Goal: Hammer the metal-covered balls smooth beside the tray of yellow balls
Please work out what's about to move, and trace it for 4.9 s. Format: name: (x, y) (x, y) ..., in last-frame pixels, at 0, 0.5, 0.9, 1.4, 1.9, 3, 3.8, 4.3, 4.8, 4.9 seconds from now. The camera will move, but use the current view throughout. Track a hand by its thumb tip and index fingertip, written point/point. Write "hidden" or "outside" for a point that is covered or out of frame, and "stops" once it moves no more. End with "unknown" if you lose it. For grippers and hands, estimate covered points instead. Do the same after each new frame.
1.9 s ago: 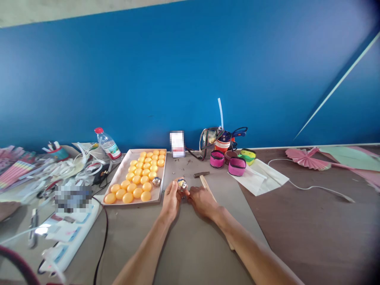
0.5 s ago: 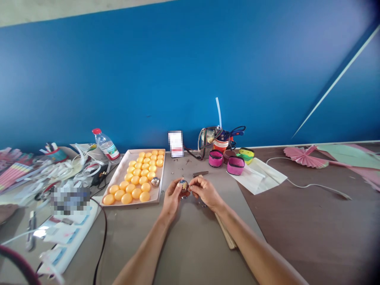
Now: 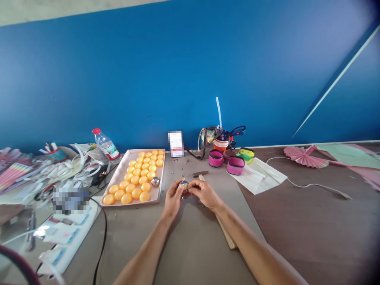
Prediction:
ball covered in metal tacks: (184, 185) (184, 186) (185, 187) (181, 184) (180, 183) (174, 181) (172, 181) (171, 182) (174, 182) (175, 183)
hammer with wooden handle: (215, 207) (215, 207) (215, 207) (215, 207) (215, 207) (209, 208) (211, 200) (215, 200) (215, 195) (215, 195)
left hand: (183, 186)/(184, 181) (184, 187)/(185, 182) (186, 188)/(185, 182) (182, 185)/(182, 179) (178, 183)/(181, 178) (174, 180)/(176, 181) (170, 179)/(174, 180) (167, 178)/(173, 177) (170, 180)/(175, 177) (172, 181)/(176, 177)
right hand: (189, 190)/(189, 191) (189, 190)/(191, 190) (189, 189)/(191, 191) (204, 182)/(204, 179) (205, 186)/(205, 182) (192, 189)/(190, 183) (196, 185)/(193, 178) (208, 184)/(204, 177) (197, 188)/(193, 187) (196, 190)/(192, 190)

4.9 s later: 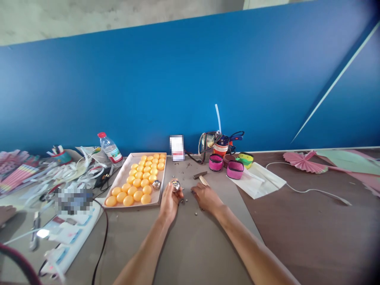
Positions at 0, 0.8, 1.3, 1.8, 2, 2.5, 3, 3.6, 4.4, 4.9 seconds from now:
ball covered in metal tacks: (176, 185) (180, 188) (180, 188) (180, 189) (179, 188) (176, 187) (172, 186) (173, 186) (171, 188) (167, 185)
left hand: (172, 183)/(177, 180) (178, 186)/(181, 182) (178, 186)/(181, 182) (177, 186)/(181, 183) (176, 185)/(180, 182) (174, 185)/(178, 182) (169, 184)/(172, 180) (172, 183)/(173, 181) (169, 186)/(169, 183) (167, 182)/(166, 179)
right hand: (196, 193)/(192, 193) (197, 193)/(194, 196) (197, 188)/(193, 191) (197, 186)/(196, 192) (196, 186)/(195, 191) (187, 191)/(185, 195) (192, 189)/(191, 193) (193, 186)/(192, 189) (196, 185)/(194, 188) (195, 182)/(195, 185)

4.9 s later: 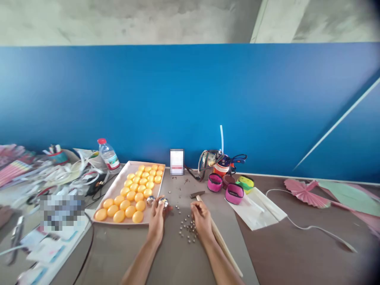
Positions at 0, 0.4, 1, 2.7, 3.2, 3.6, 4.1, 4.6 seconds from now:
ball covered in metal tacks: (163, 203) (166, 204) (166, 204) (177, 200) (181, 216) (175, 221) stops
left hand: (163, 201)/(162, 195) (168, 203)/(168, 197) (167, 204)/(166, 198) (179, 202)/(179, 197) (183, 217)/(185, 214) (177, 224)/(177, 208) stops
right hand: (193, 204)/(192, 206) (188, 208)/(186, 211) (193, 206)/(193, 209) (192, 205)/(191, 207) (195, 206)/(193, 209) (187, 216)/(185, 210) (184, 219)/(183, 218) (184, 217)/(184, 217)

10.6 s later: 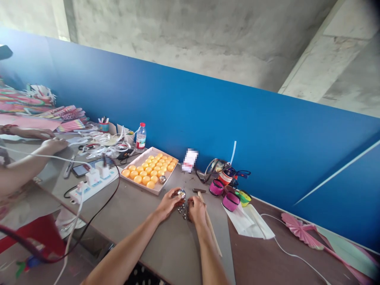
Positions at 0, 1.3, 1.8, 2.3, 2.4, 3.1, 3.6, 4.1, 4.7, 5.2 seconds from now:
right hand: (191, 201)/(187, 202) (187, 198)/(186, 199) (186, 199)/(188, 200) (188, 197)/(188, 199) (191, 197)/(189, 196) (187, 204)/(185, 204) (190, 201)/(185, 201) (188, 196)/(186, 194) (186, 199)/(185, 199) (186, 200)/(186, 200)

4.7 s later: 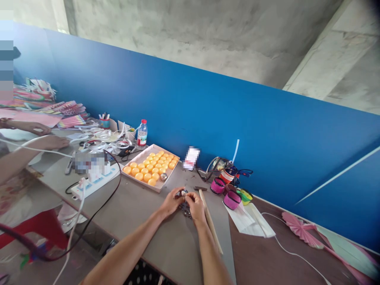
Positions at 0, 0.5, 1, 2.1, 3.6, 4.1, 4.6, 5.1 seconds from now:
ball covered in metal tacks: (183, 194) (184, 195) (184, 194) (182, 192) (171, 188) (172, 189) stops
hammer with wooden handle: (208, 216) (208, 216) (208, 216) (208, 216) (195, 209) (196, 208) (194, 208) (198, 208)
left hand: (186, 198)/(186, 189) (186, 199)/(186, 189) (185, 198)/(185, 190) (184, 193)/(184, 188) (167, 182)/(172, 187) (169, 182)/(174, 186) (170, 182)/(174, 186) (173, 183)/(174, 184)

